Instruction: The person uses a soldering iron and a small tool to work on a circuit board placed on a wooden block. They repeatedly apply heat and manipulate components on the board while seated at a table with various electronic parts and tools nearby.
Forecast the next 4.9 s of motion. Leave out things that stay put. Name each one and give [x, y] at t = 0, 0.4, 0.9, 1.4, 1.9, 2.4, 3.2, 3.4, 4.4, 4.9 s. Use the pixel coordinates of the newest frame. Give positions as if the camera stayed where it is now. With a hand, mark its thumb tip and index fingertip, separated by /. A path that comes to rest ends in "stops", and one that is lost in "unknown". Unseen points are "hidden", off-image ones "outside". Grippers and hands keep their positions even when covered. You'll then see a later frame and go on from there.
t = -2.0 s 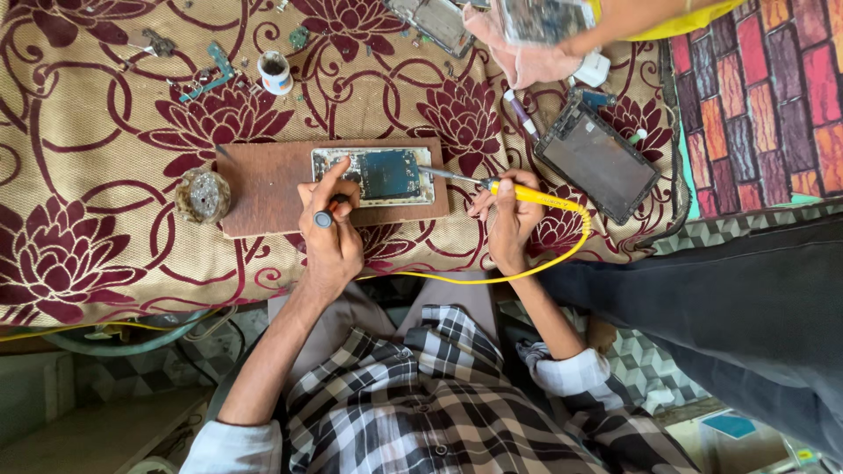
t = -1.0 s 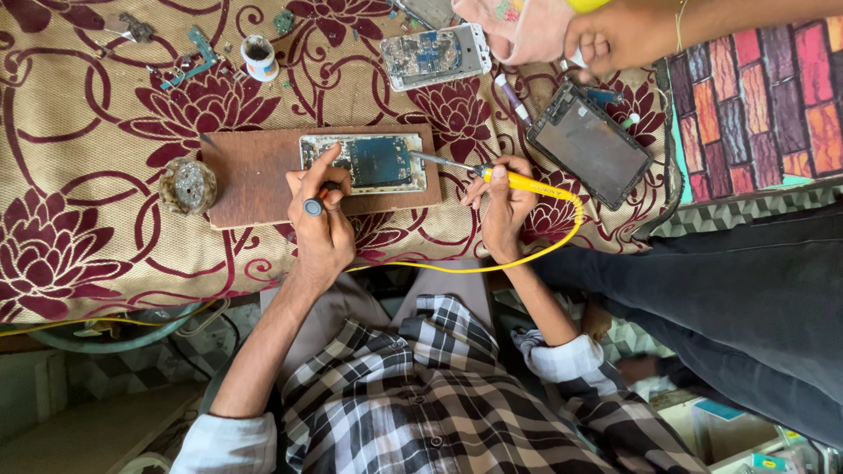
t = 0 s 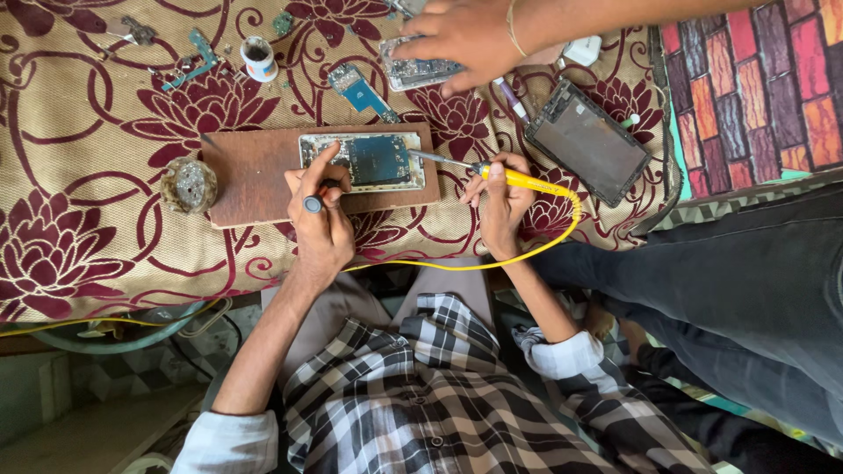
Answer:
yellow soldering iron: [507, 176] [510, 176] [509, 176] [508, 179] [513, 173] [516, 154] [517, 166] [511, 168] [508, 164] [506, 163]
right hand: [496, 166]/[488, 162] [504, 167]/[494, 162] [502, 166]/[490, 162] [501, 168]/[491, 164] [498, 168]/[509, 153] [511, 150]/[505, 138] [511, 150]/[503, 165] [507, 152]/[498, 166] stops

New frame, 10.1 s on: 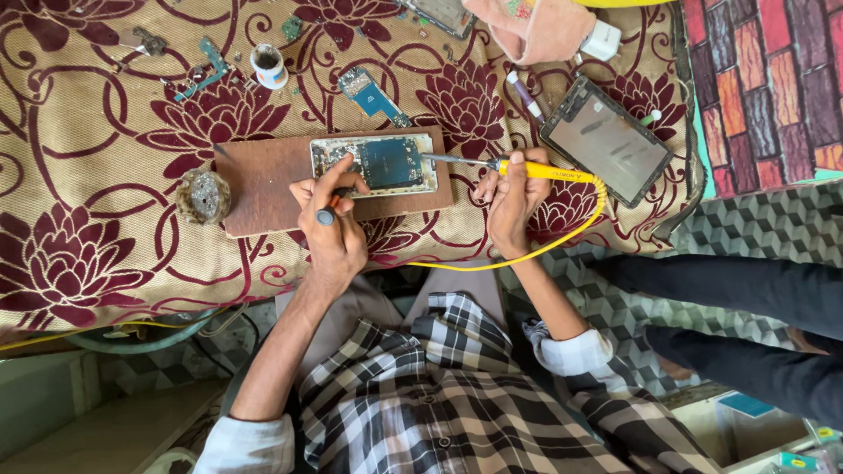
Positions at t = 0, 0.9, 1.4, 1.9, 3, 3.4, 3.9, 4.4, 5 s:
yellow soldering iron: [526, 169] [483, 186] [461, 167] [429, 109] [419, 79] [422, 99] [441, 122] [447, 121] [421, 96]
small orange and black screwdriver: [331, 208] [302, 203] [305, 197] [308, 197] stops
left hand: [341, 195]/[348, 155] [312, 197]/[299, 159] [316, 186]/[300, 150] [318, 185]/[311, 149] [317, 185]/[310, 144] [323, 192]/[316, 145] [320, 186]/[328, 154] [319, 195]/[313, 147] [318, 191]/[311, 146]
right hand: [518, 155]/[510, 165] [472, 186]/[467, 168] [445, 157]/[442, 156] [399, 106]/[418, 127] [394, 76]/[395, 101] [393, 111]/[410, 113] [412, 117]/[427, 138] [413, 113]/[432, 136] [395, 98]/[409, 110]

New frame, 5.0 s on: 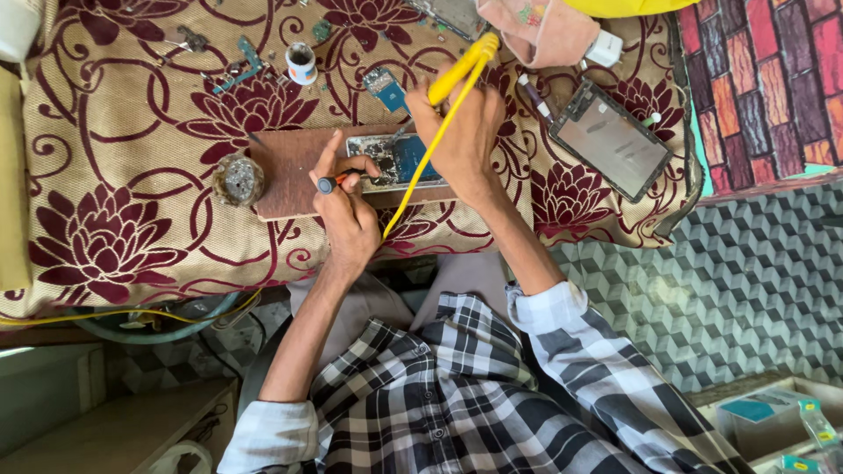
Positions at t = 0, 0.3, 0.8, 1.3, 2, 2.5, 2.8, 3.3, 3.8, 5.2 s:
yellow soldering iron: [443, 87] [453, 86] [451, 86] [463, 89] [468, 104] [508, 119] [528, 133] [545, 157] stops
left hand: [340, 177]/[337, 132] [339, 177]/[337, 131] [341, 187]/[340, 131] [342, 186]/[339, 131] [343, 179]/[341, 128] [339, 178]/[335, 138] [336, 174]/[318, 132] [342, 190]/[317, 130] [336, 176]/[305, 138] [341, 189]/[323, 137]
right hand: [419, 88]/[431, 100] [428, 87]/[440, 112] [428, 90]/[451, 87] [446, 85]/[462, 99] [450, 93]/[446, 121] [494, 98]/[487, 136] [517, 117]/[514, 136] [545, 140]/[529, 151] [551, 149]/[543, 157] [548, 145]/[543, 155]

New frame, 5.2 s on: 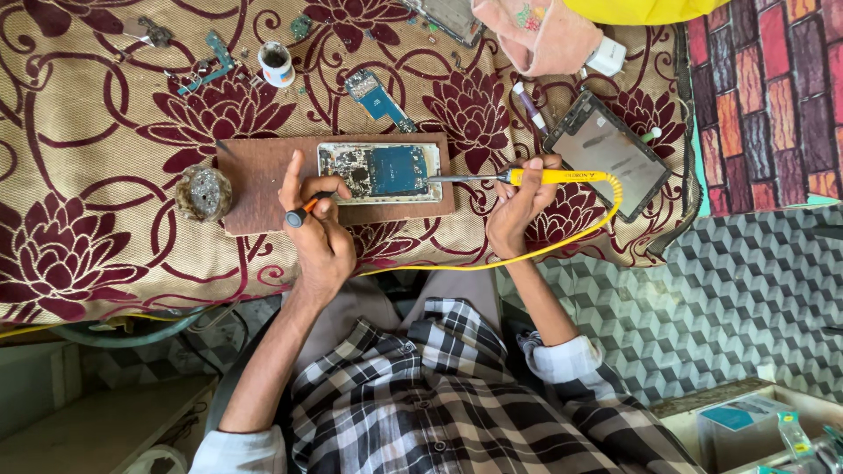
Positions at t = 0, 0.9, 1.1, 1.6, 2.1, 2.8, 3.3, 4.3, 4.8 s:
small orange and black screwdriver: [307, 208] [309, 210] [309, 211] [308, 209] [309, 185] [304, 191] [303, 190] [315, 195] [318, 196]
left hand: [317, 205]/[295, 154] [319, 210]/[299, 157] [319, 210]/[298, 158] [318, 194]/[298, 155] [323, 175]/[299, 131] [321, 188]/[306, 145] [315, 182]/[307, 149] [322, 182]/[323, 156] [326, 184]/[327, 156]

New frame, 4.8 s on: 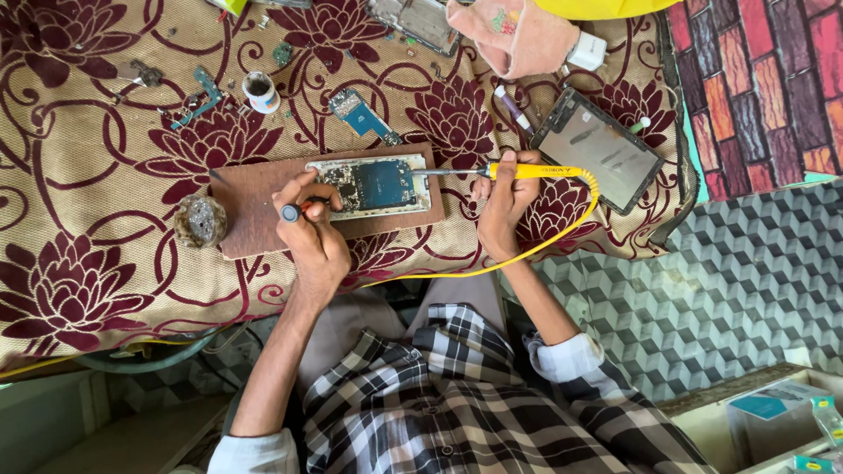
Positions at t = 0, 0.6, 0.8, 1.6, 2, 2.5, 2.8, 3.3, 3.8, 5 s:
yellow soldering iron: [515, 171] [515, 172] [514, 171] [516, 172] [514, 173] [511, 173] [509, 175] [522, 172] [513, 170] [509, 192]
small orange and black screwdriver: [302, 208] [307, 209] [309, 208] [308, 209] [311, 212] [310, 213] [312, 210] [312, 210] [317, 208] [326, 209]
left hand: [309, 196]/[308, 170] [314, 199]/[317, 169] [316, 200]/[319, 169] [315, 200]/[320, 166] [318, 207]/[322, 167] [319, 206]/[323, 167] [320, 207]/[324, 169] [320, 202]/[328, 168] [323, 205]/[330, 168] [327, 209]/[333, 164]
right hand: [509, 156]/[505, 168] [509, 157]/[505, 169] [509, 157]/[505, 169] [511, 158]/[505, 170] [510, 157]/[504, 168] [505, 159]/[502, 170] [500, 160]/[501, 169] [520, 157]/[510, 167] [509, 156]/[504, 169] [500, 176]/[504, 183]

